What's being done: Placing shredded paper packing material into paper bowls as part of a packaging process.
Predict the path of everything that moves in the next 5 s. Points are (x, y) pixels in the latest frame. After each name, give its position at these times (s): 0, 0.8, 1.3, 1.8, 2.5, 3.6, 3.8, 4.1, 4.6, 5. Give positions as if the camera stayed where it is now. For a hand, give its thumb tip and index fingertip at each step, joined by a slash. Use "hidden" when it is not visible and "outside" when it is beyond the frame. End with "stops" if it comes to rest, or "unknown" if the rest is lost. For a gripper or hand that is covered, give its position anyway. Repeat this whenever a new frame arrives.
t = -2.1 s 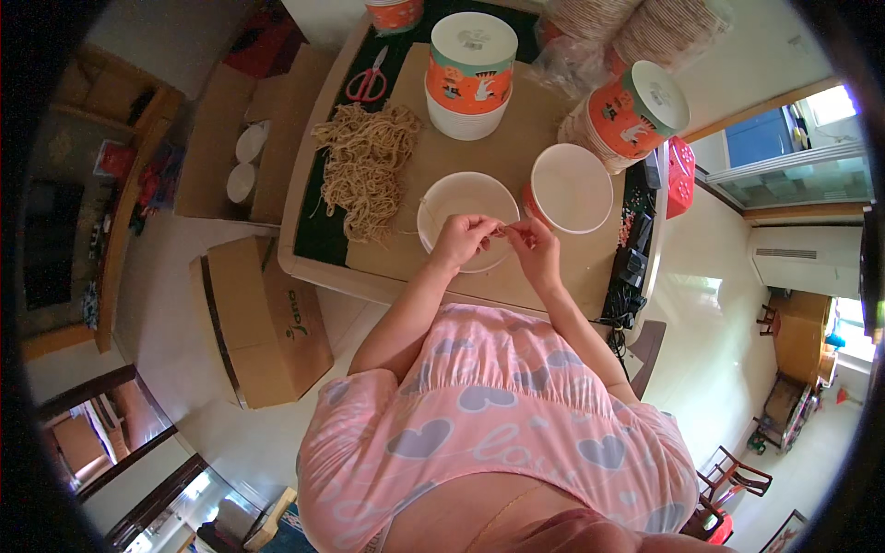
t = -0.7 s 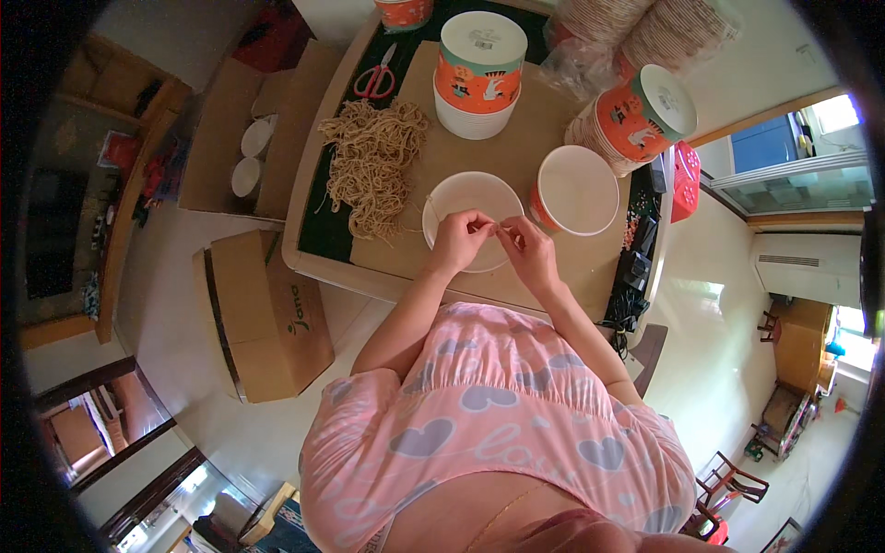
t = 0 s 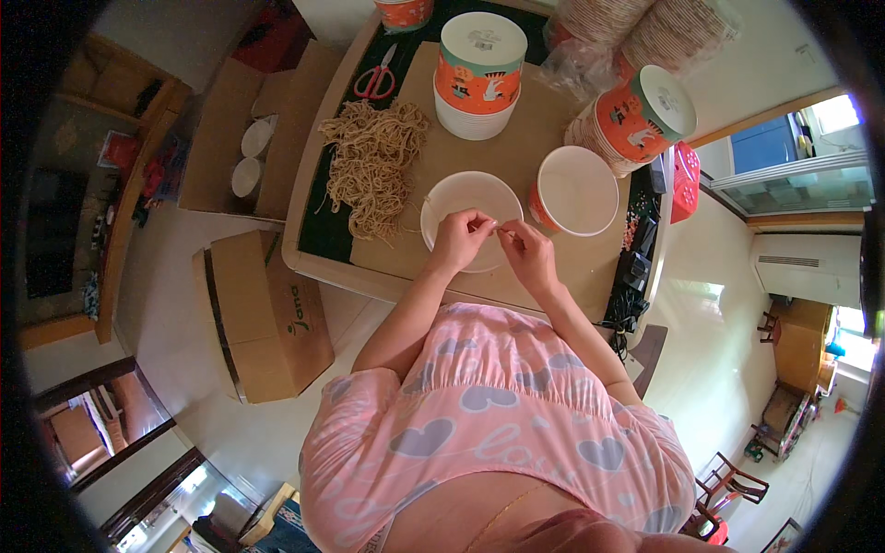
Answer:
orange printed paper bowl: (472, 220) (475, 225) (484, 244) (479, 242) (468, 262) (671, 84) (666, 110) (654, 112) stops
orange printed paper bowl: (574, 192) (574, 192) (574, 192) (574, 192) (574, 192) (574, 192) (574, 192) (574, 192) (541, 188) (521, 184)
piece of tan twine: (495, 227) (498, 225) (515, 239) (512, 245) hidden hidden hidden hidden hidden hidden
left hand: (492, 222)/(491, 226) (494, 221)/(494, 227) (504, 244)/(499, 248) (494, 258)/(493, 259) (428, 224)/(428, 223) (639, 62)/(654, 43) (631, 87)/(657, 72) (622, 96)/(645, 86) (429, 192)/(430, 180) (407, 238)/(405, 236)
right hand: (504, 235)/(506, 230) (507, 234)/(507, 227) (526, 239)/(530, 234) (524, 237)/(527, 230) (510, 214)/(506, 216) (698, 131)/(711, 109) (672, 165)/(689, 144) (635, 195)/(654, 177) (575, 205)/(575, 196) (532, 269)/(527, 273)

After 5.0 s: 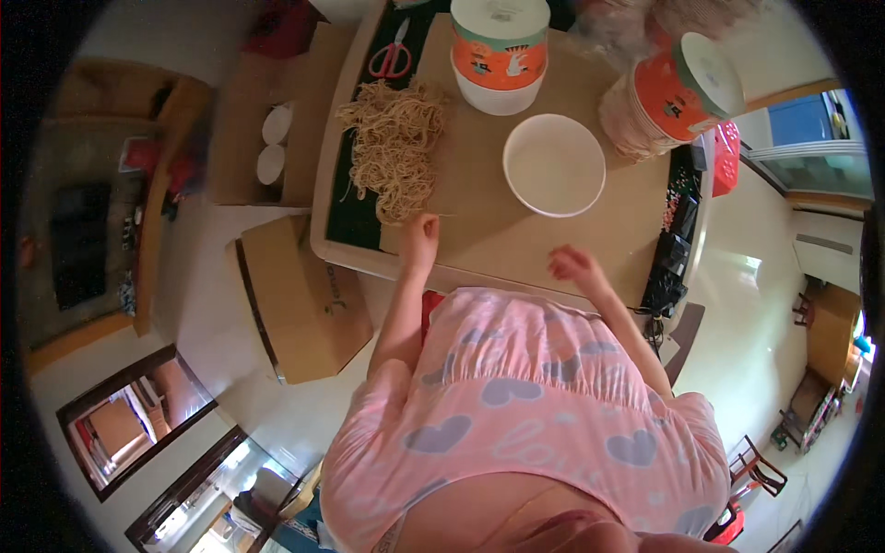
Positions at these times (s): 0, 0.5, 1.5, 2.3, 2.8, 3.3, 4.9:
orange printed paper bowl: (553, 166) (553, 166) (553, 166) (553, 166) (547, 164) (542, 183) (513, 181)
piece of tan twine: hidden hidden (433, 185) (533, 220) (624, 227) (581, 178) (540, 212)
left hand: (434, 223)/(431, 220) (463, 217)/(459, 217) (453, 201)/(451, 197) (527, 220)/(526, 219) (555, 218)/(557, 206) (534, 182)/(538, 171) (546, 197)/(547, 198)
right hand: (565, 251)/(560, 254) (626, 242)/(628, 233) (552, 250)/(549, 245) (541, 233)/(541, 221) (636, 210)/(632, 206) (577, 185)/(579, 185) (525, 259)/(521, 251)

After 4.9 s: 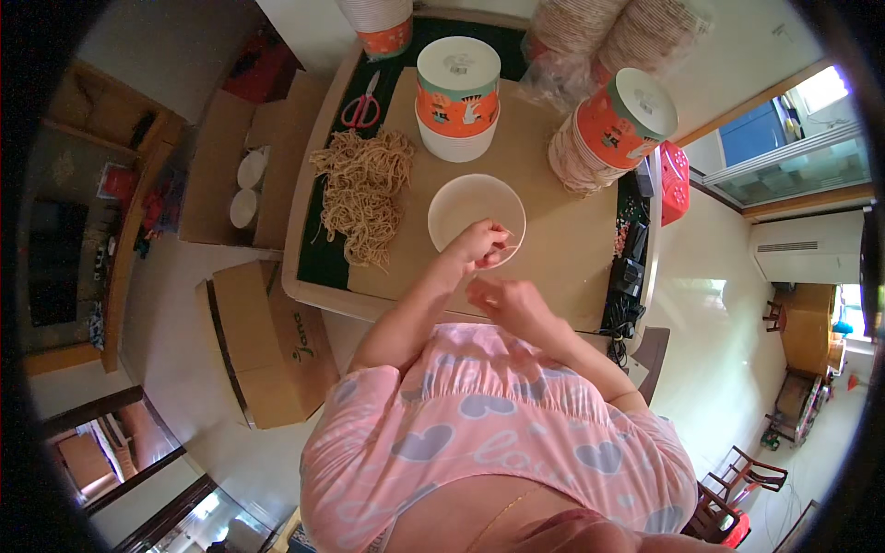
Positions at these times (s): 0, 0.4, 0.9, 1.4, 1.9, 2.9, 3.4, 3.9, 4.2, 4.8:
orange printed paper bowl: (476, 221) (471, 214) (471, 214) (465, 207) (466, 208) (469, 202) (461, 216) (456, 215) stops
piece of tan twine: (501, 247) (461, 280) stops
left hand: (506, 234)/(507, 235) (499, 227)/(497, 226) (500, 230)/(497, 229) (502, 229)/(499, 230) (494, 238)/(494, 235) (491, 236)/(493, 231) (494, 224)/(497, 231) (491, 221)/(494, 224) (489, 228)/(491, 230) (483, 226)/(484, 227)
right hand: (487, 287)/(483, 280) (507, 235)/(508, 228) (505, 229)/(507, 226) (522, 213)/(521, 201) (509, 210)/(513, 208) (502, 219)/(504, 216) (505, 227)/(511, 225) (505, 236)/(501, 225) (504, 231)/(501, 223) (496, 232)/(497, 223)

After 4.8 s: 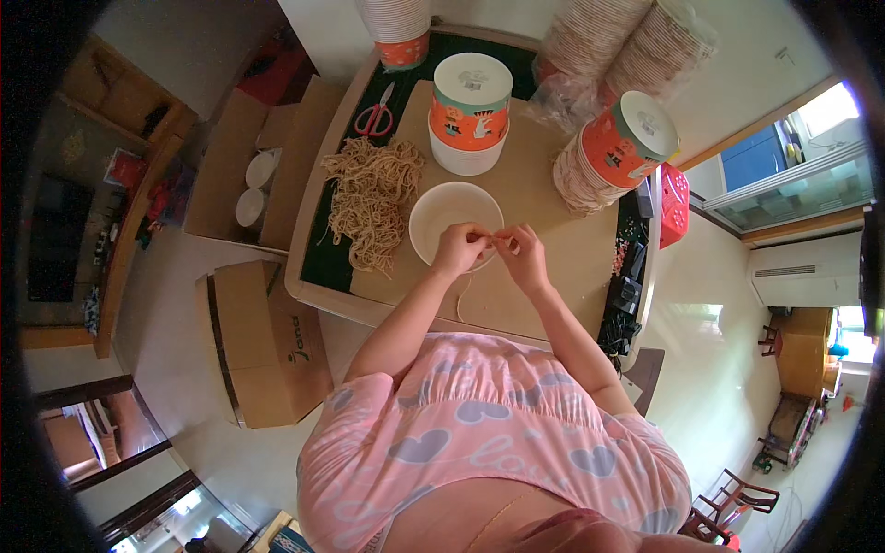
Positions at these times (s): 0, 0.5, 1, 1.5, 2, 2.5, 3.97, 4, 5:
orange printed paper bowl: (456, 227) (457, 231) (464, 233) (463, 233) (467, 230) (512, 228) (504, 213) (500, 214) (483, 230)
piece of tan twine: (460, 292) (457, 290) (458, 289) (457, 293) (509, 288) (463, 224) (534, 268) (528, 273) (516, 243)
left hand: (486, 238)/(487, 239) (472, 243)/(472, 243) (481, 249)/(479, 250) (489, 254)/(487, 258) (519, 275)/(518, 280) (456, 228)/(468, 215) (515, 254)/(518, 249) (512, 250)/(514, 246) (505, 240)/(506, 234)
right hand: (498, 244)/(500, 236) (492, 248)/(491, 243) (497, 249)/(497, 247) (504, 253)/(505, 249) (506, 264)/(506, 252) (523, 188)/(520, 180) (554, 265)/(555, 258) (551, 262)/(550, 257) (519, 252)/(520, 249)

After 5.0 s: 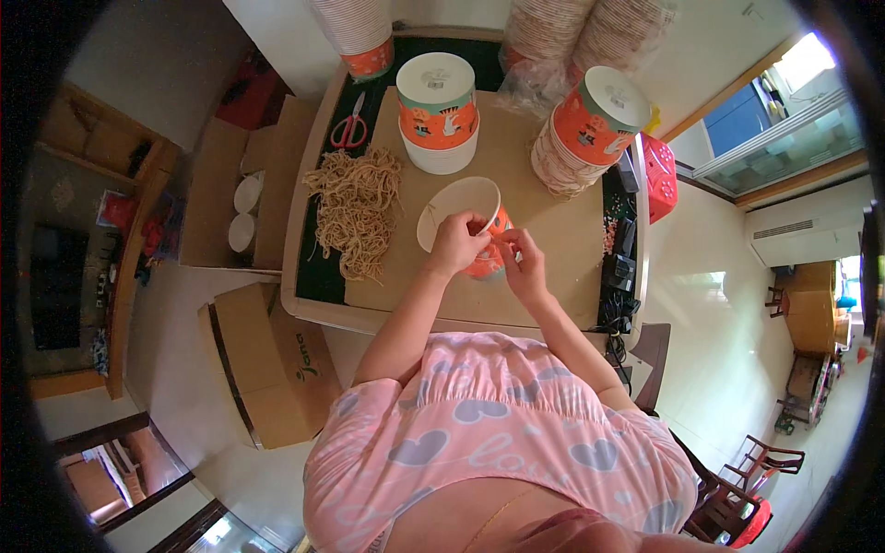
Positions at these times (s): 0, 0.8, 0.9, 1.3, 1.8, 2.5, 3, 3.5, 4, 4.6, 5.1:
orange printed paper bowl: (465, 225) (462, 223) (465, 222) (470, 222) (469, 220) (467, 221) (467, 218) (465, 233) (468, 241) stops
piece of tan twine: (498, 235) (501, 226) (502, 225) (500, 231) (502, 229) (503, 227) (503, 227) (508, 248) (504, 241) (474, 237) (500, 243)
left hand: (487, 233)/(487, 227) (490, 227)/(494, 214) (492, 230)/(497, 217) (495, 235)/(494, 230) (498, 232)/(498, 228) (492, 231)/(494, 221) (496, 233)/(500, 226) (500, 239)/(499, 238) (503, 245)/(499, 245) (450, 231)/(445, 216) (516, 253)/(514, 247)

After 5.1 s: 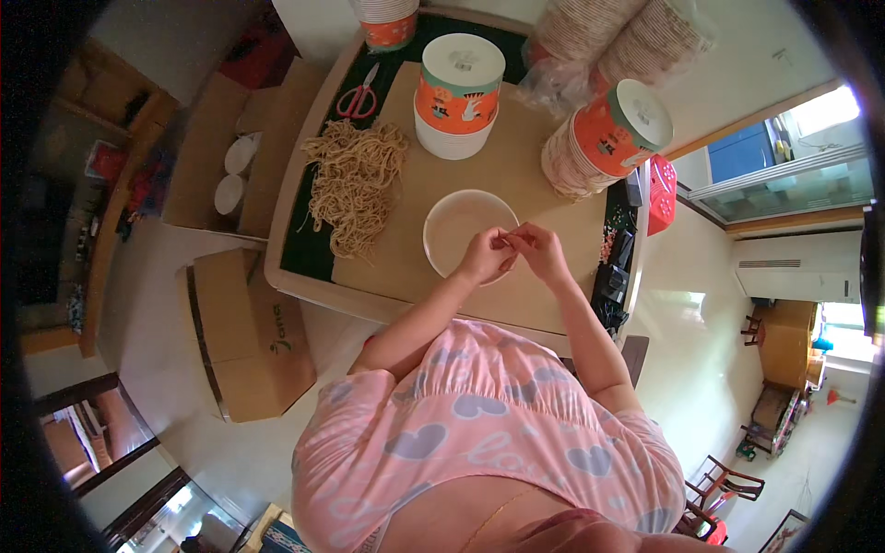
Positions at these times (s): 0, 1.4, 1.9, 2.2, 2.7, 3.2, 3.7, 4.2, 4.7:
piece of tan twine: (502, 238) (462, 245) (501, 253) (501, 254) (501, 237) (501, 248) (511, 241) stops
left hand: (518, 250)/(516, 243) (514, 265)/(503, 259) (505, 258)/(494, 249) (500, 284)/(496, 267) (490, 235)/(488, 236) (494, 264)/(495, 261) (505, 236)/(507, 244) stops

